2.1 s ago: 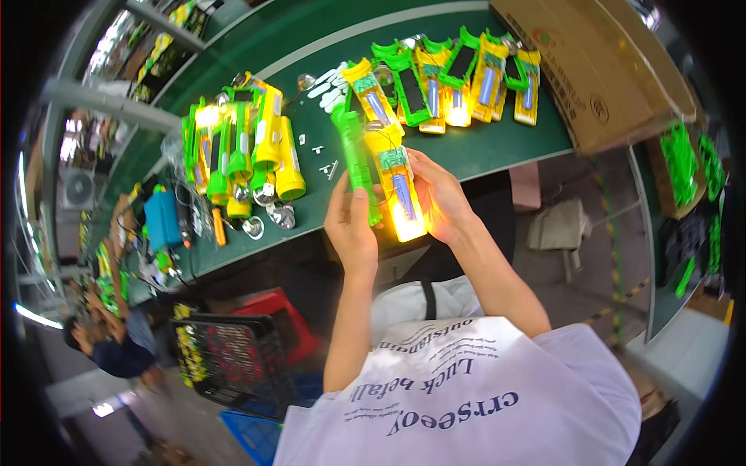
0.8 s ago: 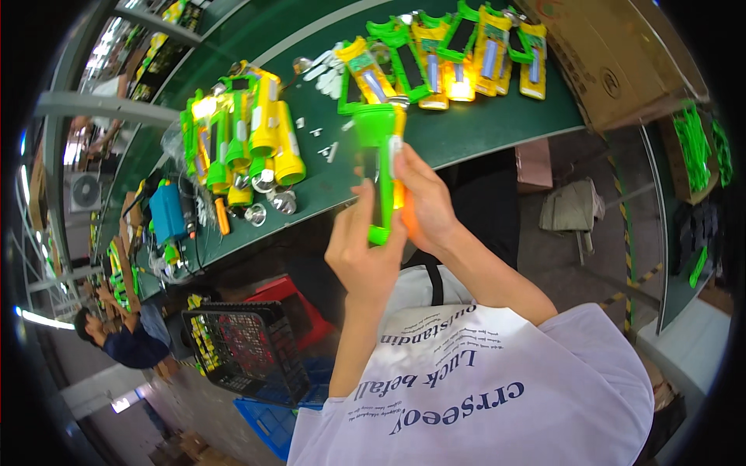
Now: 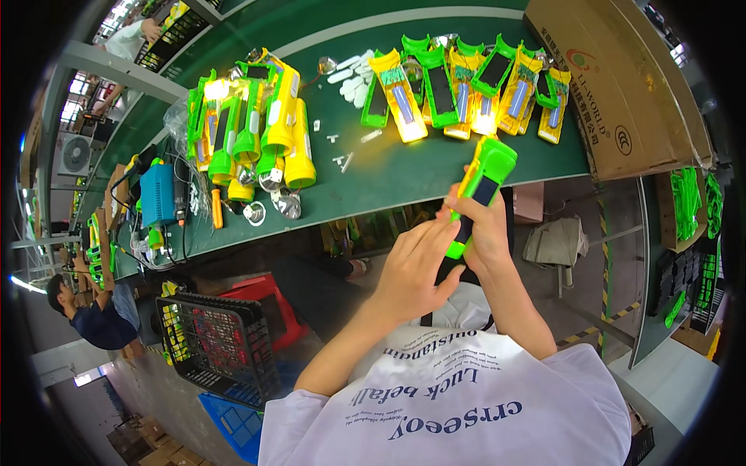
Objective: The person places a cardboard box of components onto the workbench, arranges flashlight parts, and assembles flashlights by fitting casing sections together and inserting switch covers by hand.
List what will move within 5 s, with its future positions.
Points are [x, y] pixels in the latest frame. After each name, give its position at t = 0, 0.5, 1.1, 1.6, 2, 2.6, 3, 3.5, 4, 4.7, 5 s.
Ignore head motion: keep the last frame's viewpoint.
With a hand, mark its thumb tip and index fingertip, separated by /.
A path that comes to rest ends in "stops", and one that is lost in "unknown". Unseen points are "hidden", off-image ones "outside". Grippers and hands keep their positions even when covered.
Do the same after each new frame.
green and yellow flashlight casing: [479, 192] [492, 201] [487, 221] [461, 243] [452, 251] [444, 254] [439, 257] [442, 255] [451, 252] [454, 248] [445, 255]
white oval switch cover: hidden hidden [425, 201] [429, 243] [393, 242] [418, 254] [392, 255] [412, 257] [430, 242] [431, 235] [433, 251]
left hand: [449, 259]/[451, 220] [350, 80]/[344, 76] [421, 190]/[409, 162] [423, 248]/[420, 231] [392, 251]/[385, 216] [411, 275]/[408, 250] [402, 270]/[396, 237] [417, 266]/[406, 241] [432, 258]/[422, 227] [429, 250]/[424, 234] [424, 255]/[425, 245]
right hand: [452, 201]/[466, 170] [487, 215]/[476, 177] [487, 245]/[461, 194] [456, 284]/[432, 224] [447, 291]/[426, 235] [437, 294]/[417, 238] [430, 293]/[416, 247] [426, 287]/[424, 228] [432, 284]/[427, 230] [435, 286]/[431, 233] [437, 288]/[420, 251]

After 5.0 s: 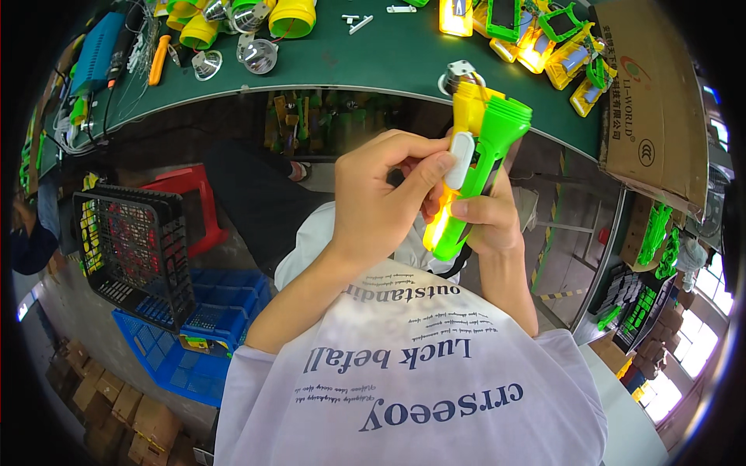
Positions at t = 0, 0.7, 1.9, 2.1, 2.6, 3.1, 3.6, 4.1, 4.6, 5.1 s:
green and yellow flashlight casing: [474, 170] [440, 179] [422, 203] [418, 186] [427, 185] [442, 202] [484, 179] [496, 173] [481, 177] [475, 188]
white oval switch cover: [459, 160] [416, 185] [433, 191] [427, 161] [443, 176] [462, 195] [502, 174] [514, 171] [501, 177] [497, 185]
left hand: [447, 160]/[449, 149] [447, 193]/[431, 153] [419, 124]/[447, 119] [413, 92]/[432, 107] [441, 123]/[434, 120] [432, 124]/[446, 129] outside [341, 2]/outside [470, 175]/[484, 163] [460, 172]/[464, 157]
right hand: [453, 210]/[435, 155] [407, 214]/[413, 173] [411, 237]/[392, 231] [419, 206]/[394, 212] [421, 247]/[395, 202] [450, 274]/[399, 214] [479, 223]/[454, 189] [491, 219]/[469, 181] [476, 241]/[445, 204] [468, 250]/[438, 210]

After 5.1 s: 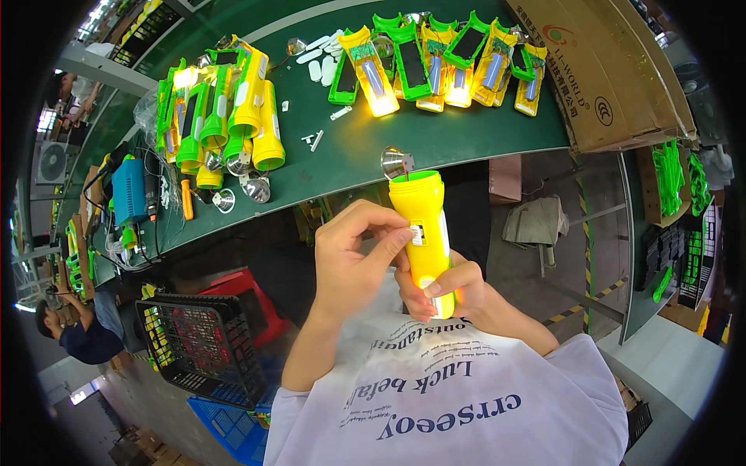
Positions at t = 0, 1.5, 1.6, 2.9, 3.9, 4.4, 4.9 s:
green and yellow flashlight casing: [427, 241] [410, 252] [411, 254] [415, 260] [399, 238] outside [240, 2]
white oval switch cover: [444, 232] [424, 242] [425, 244] [431, 257] [278, 46] outside hidden
left hand: [407, 236]/[404, 224] [402, 237]/[419, 228] [402, 237]/[419, 231] [409, 239]/[424, 239] [390, 266]/[381, 219] [232, 4]/[209, 15] outside/[233, 5]
right hand: [432, 291]/[406, 268] [407, 292]/[395, 283] [406, 293]/[395, 283] [408, 302]/[402, 293] [428, 230]/[419, 215] [462, 138]/[465, 135] [461, 169]/[463, 159]

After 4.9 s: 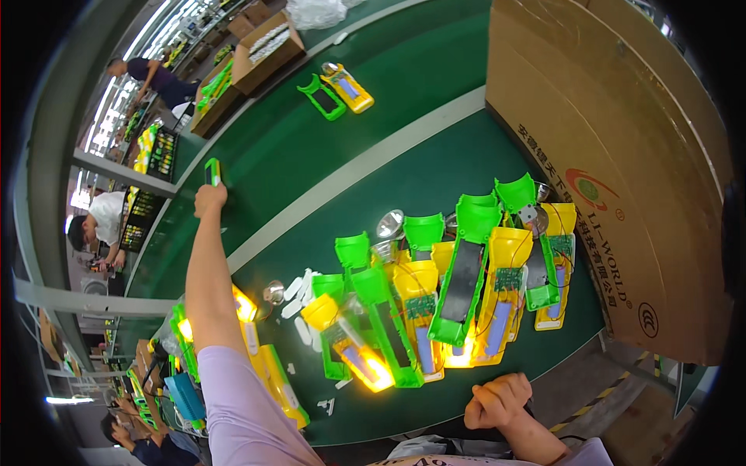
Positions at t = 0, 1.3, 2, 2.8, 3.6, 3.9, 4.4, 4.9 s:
green and yellow flashlight casing: [213, 178] [197, 208] stops
green and yellow flashlight casing: [339, 92] [288, 244] outside outside outside stops
left hand: [221, 182]/[206, 191] [299, 263]/[283, 200] outside/[397, 451] outside outside outside outside outside
right hand: [477, 397]/[476, 391] [469, 396]/[469, 386] [447, 453]/[413, 455] [441, 456]/[407, 457] [425, 461]/[396, 457] outside/[394, 458] outside/[399, 462] outside/[394, 465]

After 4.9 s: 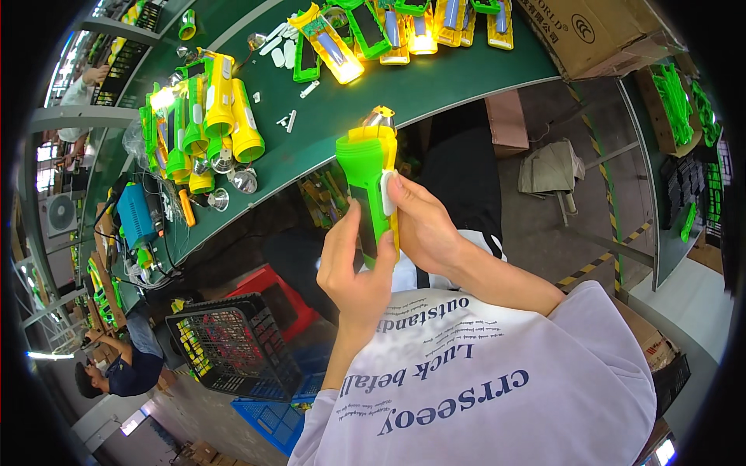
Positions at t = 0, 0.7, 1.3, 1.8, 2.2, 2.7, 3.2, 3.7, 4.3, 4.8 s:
green and yellow flashlight casing: [373, 196] [385, 190] [444, 180] [473, 180] [472, 181] [471, 177] [477, 171] [480, 171] [471, 173] [459, 180]
white oval switch cover: hidden hidden hidden hidden hidden hidden hidden hidden [278, 72] [260, 95]
left hand: [385, 235]/[356, 204] [399, 227]/[379, 195] [292, 151]/[285, 139] [283, 123]/[280, 123] [284, 121]/[282, 112] [282, 82]/[274, 88] [277, 58]/[266, 62] [271, 77]/[277, 73] [283, 81]/[270, 79] [265, 102]/[271, 77]
right hand: [393, 170]/[359, 174] [406, 169]/[371, 172] [421, 202]/[418, 161] [465, 205]/[446, 161] [465, 214]/[443, 165] [460, 212]/[446, 167] [465, 202]/[451, 158] [468, 202]/[456, 159] [457, 205]/[445, 160] [443, 214]/[431, 173]

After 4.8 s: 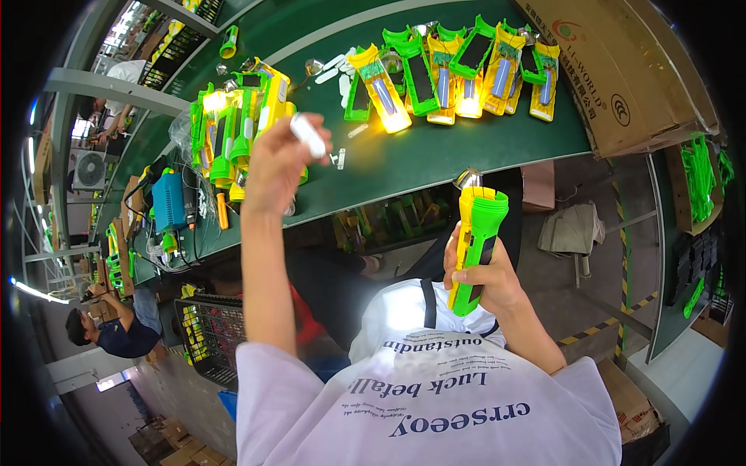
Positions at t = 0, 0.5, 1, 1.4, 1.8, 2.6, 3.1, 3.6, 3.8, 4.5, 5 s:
green and yellow flashlight casing: [476, 247] [437, 265] [437, 269] [453, 259] [453, 260] [448, 261] [438, 263] [438, 271] [437, 273] [431, 277] [417, 273]
white oval switch cover: [308, 135] [403, 262] [410, 272] [425, 262] [427, 260] [430, 261] [418, 248] [421, 256] [422, 259] [422, 269] [407, 282]
left hand: [313, 145]/[320, 118] [404, 277]/[391, 235] [413, 290]/[405, 256] [422, 280]/[420, 252] [422, 280]/[424, 255] [426, 278]/[418, 258] [418, 268]/[418, 266] [421, 273]/[421, 272] [420, 274]/[421, 270] [424, 283]/[405, 275] [418, 278]/[404, 270]
right hand: [455, 276]/[452, 235] [415, 301]/[412, 254] [412, 300]/[416, 254] [427, 289]/[428, 250] [427, 287]/[427, 253] [434, 296]/[421, 254] [425, 290]/[421, 247] [424, 297]/[422, 258] [423, 299]/[415, 260] [419, 306]/[406, 273] [402, 300]/[406, 266]

